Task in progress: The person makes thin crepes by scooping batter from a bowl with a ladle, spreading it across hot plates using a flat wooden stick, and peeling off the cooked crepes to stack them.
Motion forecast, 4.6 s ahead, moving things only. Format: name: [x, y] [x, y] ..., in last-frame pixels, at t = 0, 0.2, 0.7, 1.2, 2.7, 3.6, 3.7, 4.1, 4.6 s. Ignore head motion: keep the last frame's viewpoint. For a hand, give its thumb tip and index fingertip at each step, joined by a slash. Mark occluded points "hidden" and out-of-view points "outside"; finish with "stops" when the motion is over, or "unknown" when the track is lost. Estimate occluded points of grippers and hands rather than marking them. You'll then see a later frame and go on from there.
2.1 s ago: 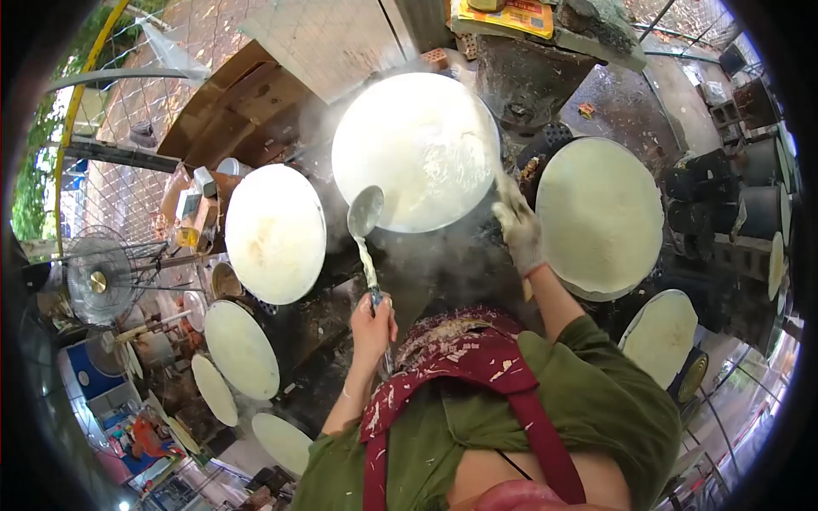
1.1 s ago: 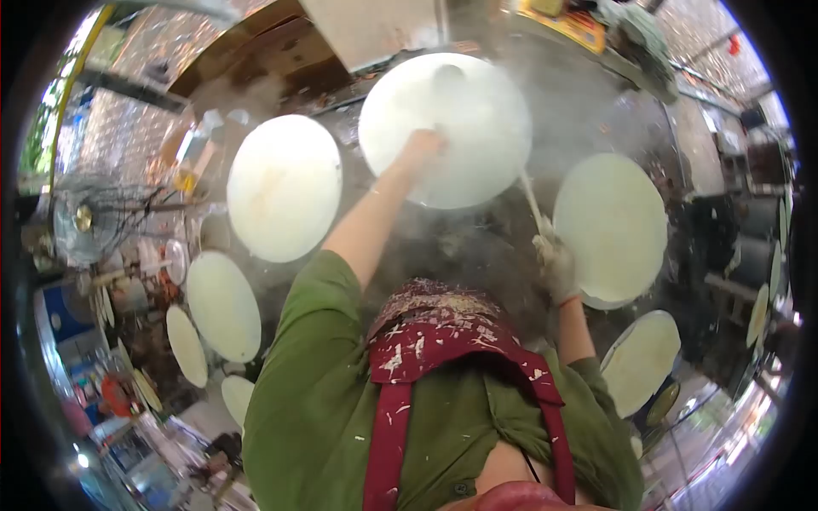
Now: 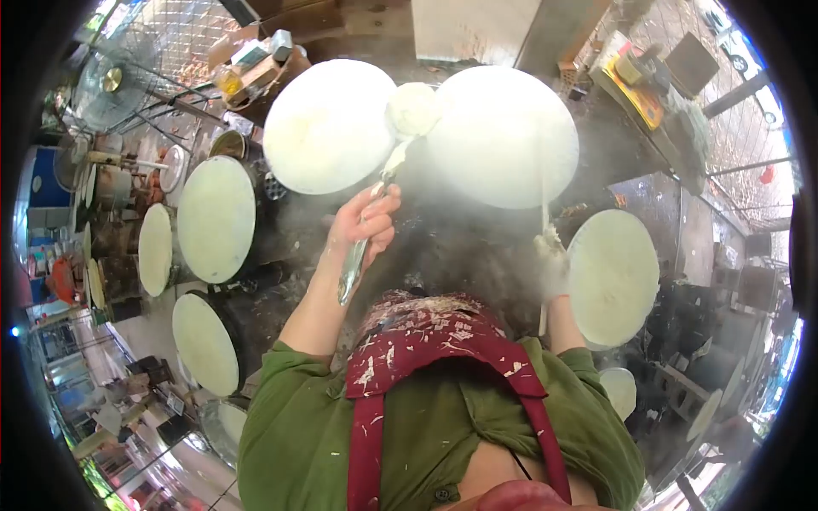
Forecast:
metal ladle: [392, 164] [295, 201] [235, 248] [228, 279] [451, 303] [471, 327] [414, 320] [251, 319] [239, 312]
flat wooden stick: [546, 211] [464, 186] [418, 124] [346, 52] [671, 329] [656, 204] [596, 181] [308, 52] [353, 43]
thin pale crepe with browned center: [330, 126] [330, 126] [330, 126] [326, 125] [615, 285] [621, 334] [605, 334] [282, 173] [322, 131]
left hand: [370, 188]/[388, 190] [287, 219]/[302, 219] [233, 277]/[241, 268] [234, 308]/[240, 293] [409, 329]/[438, 339] [452, 349]/[478, 353] [402, 346]/[427, 348] [263, 344]/[277, 341] [249, 341]/[257, 330]
right hand: [548, 238]/[538, 226] [489, 239]/[496, 214] [444, 160]/[451, 141] [371, 82]/[372, 79] [651, 327]/[656, 328] [643, 276]/[659, 244] [601, 257]/[608, 223] [293, 98]/[300, 61] [356, 81]/[361, 69]

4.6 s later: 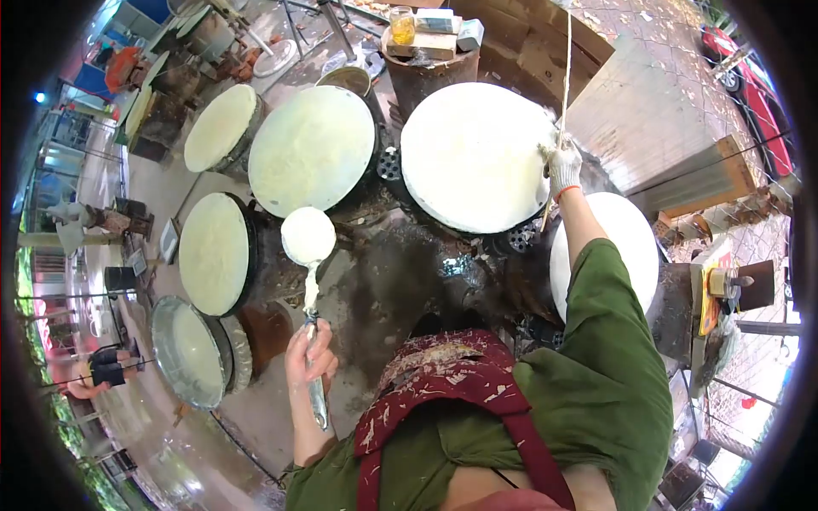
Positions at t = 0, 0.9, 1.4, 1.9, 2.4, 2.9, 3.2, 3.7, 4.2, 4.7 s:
metal ladle: [311, 294] [483, 166] [462, 181] [460, 180] [443, 185] [445, 170] [404, 163] [407, 235] [464, 267] [597, 375]
flat wooden stick: [564, 109] [531, 198] [515, 199] [495, 208] [472, 200] [509, 197] [492, 211] [495, 218] [553, 295] [566, 495]
left hand: [304, 329]/[323, 326] [492, 183]/[496, 192] [475, 188]/[477, 195] [470, 185]/[476, 192] [439, 189]/[450, 193] [424, 195]/[439, 200] [380, 200]/[404, 204] [383, 271]/[410, 270] [430, 277]/[447, 290] [577, 366]/[582, 386]
right hand: [542, 143]/[551, 135] [537, 232]/[546, 217] [523, 254]/[531, 240] [517, 254]/[524, 235] [523, 264]/[523, 242] [530, 252]/[540, 233] [524, 267]/[532, 247] [531, 267]/[535, 249] [545, 335]/[551, 328] [540, 486]/[539, 484]

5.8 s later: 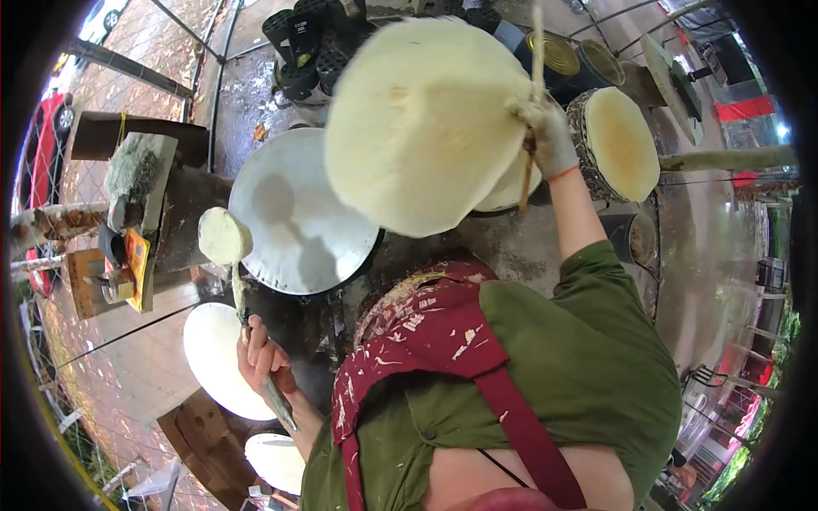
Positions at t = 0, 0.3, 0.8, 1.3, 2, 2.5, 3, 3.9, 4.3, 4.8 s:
metal ladle: [238, 291] [317, 238] [392, 204] [417, 270] [586, 313] [625, 410] [621, 437] [611, 403] [658, 424] [662, 455]
flat wooden stick: [536, 89] [549, 114] [550, 108] [633, 66] [605, 169] [607, 187] [574, 413] [627, 413] [650, 415] [625, 443]
thin pale yellow crepe: [428, 125] [476, 137] [474, 137] [557, 112] [612, 140] stops
left hand: [239, 332]/[249, 322] [310, 284]/[327, 268] [387, 264]/[410, 244] [417, 308]/[436, 290] [593, 347]/[600, 328] [629, 405]/[634, 396] [627, 425]/[626, 421] [613, 400]/[614, 397] [660, 422]/[658, 422] [661, 456]/[658, 456]
right hand: [513, 104]/[517, 101] [539, 142]/[542, 134] [539, 141]/[544, 132] [626, 82]/[627, 71] [628, 177]/[624, 161] [628, 210]/[625, 189] [608, 374]/[595, 384] [629, 412]/[630, 409] [661, 399]/[652, 399] [639, 415]/[628, 424]

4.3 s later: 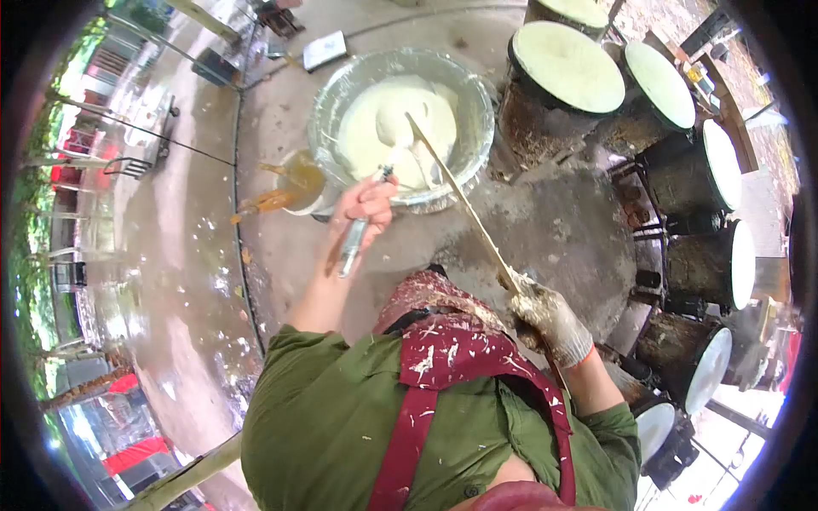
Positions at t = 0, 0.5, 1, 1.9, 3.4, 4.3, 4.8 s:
metal ladle: [386, 172] [339, 62] [591, 126] [642, 483] [695, 413] [684, 402] [685, 420]
flat wooden stick: [479, 230] [583, 189] [631, 317] [609, 493] [631, 470] [642, 457] [634, 468]
left hand: [372, 174]/[390, 177] [342, 59]/[357, 62] [574, 132]/[575, 152] [640, 484]/[634, 482] [686, 413]/[686, 411] [674, 405]/[673, 403] [679, 416]/[681, 411]
right hand: [514, 303]/[506, 283] [567, 265]/[576, 237] [591, 348]/[604, 341] [595, 484]/[591, 492] [617, 471]/[613, 473] [616, 479]/[618, 475] [614, 486]/[616, 481]

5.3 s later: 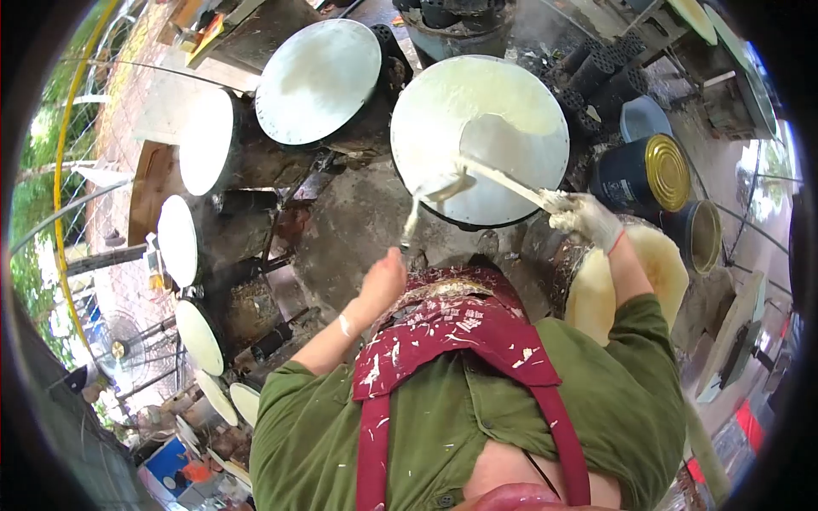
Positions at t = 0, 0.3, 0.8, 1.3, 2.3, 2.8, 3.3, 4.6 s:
metal ladle: [413, 217] [342, 193] [285, 248] [308, 272] [333, 278] [359, 263] [448, 119] [310, 97]
flat wooden stick: [514, 187] [437, 192] [458, 221] [494, 216] [514, 107] [566, 211] [522, 187] [494, 214]
left hand: [401, 261]/[394, 257] [349, 241]/[352, 240] [301, 278]/[303, 281] [330, 297]/[333, 301] [352, 296]/[357, 298] [379, 289]/[383, 291] [454, 136]/[451, 145] [307, 112]/[323, 117]
right hand: [557, 199]/[542, 203] [437, 218]/[430, 215] [443, 231]/[440, 234] [491, 245]/[495, 243] [537, 174]/[548, 157] [555, 239]/[549, 231] [534, 246]/[534, 232] [487, 248]/[494, 233]

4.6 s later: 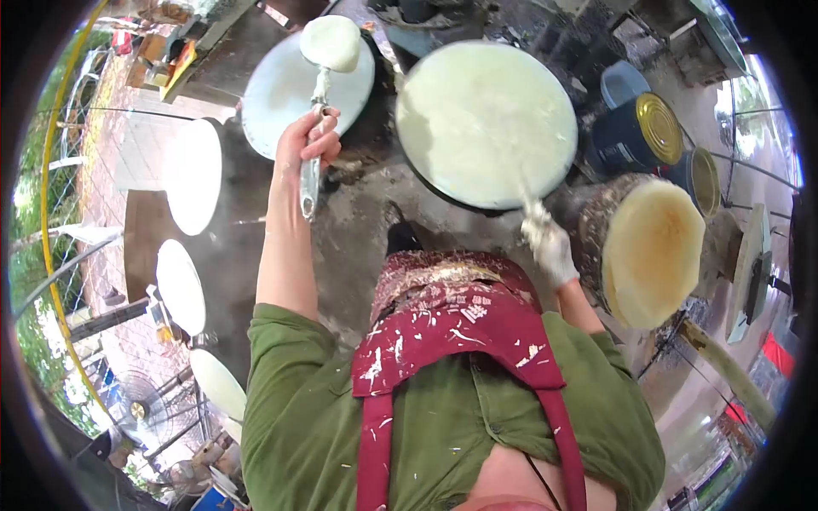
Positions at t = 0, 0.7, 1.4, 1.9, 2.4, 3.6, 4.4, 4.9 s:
metal ladle: [320, 92] [201, 68] [208, 179] [209, 195] [225, 204] [253, 177] [216, 253] [230, 235]
flat wooden stick: [524, 192] [333, 71] [353, 60] [310, 60] [288, 87] [300, 117] [318, 129] [341, 80]
left hand: [319, 108]/[337, 111] [219, 83]/[216, 82] [220, 194]/[224, 194] [224, 207]/[229, 209] [238, 216]/[242, 219] [254, 206]/[254, 203] [233, 268]/[236, 266] [249, 251]/[253, 250]
right hand: [525, 227]/[526, 212] [332, 107]/[343, 100] [359, 78]/[362, 70] [335, 69]/[339, 68] [331, 76]/[329, 74] [304, 138]/[303, 149] [326, 154]/[338, 148] [362, 113]/[369, 117]

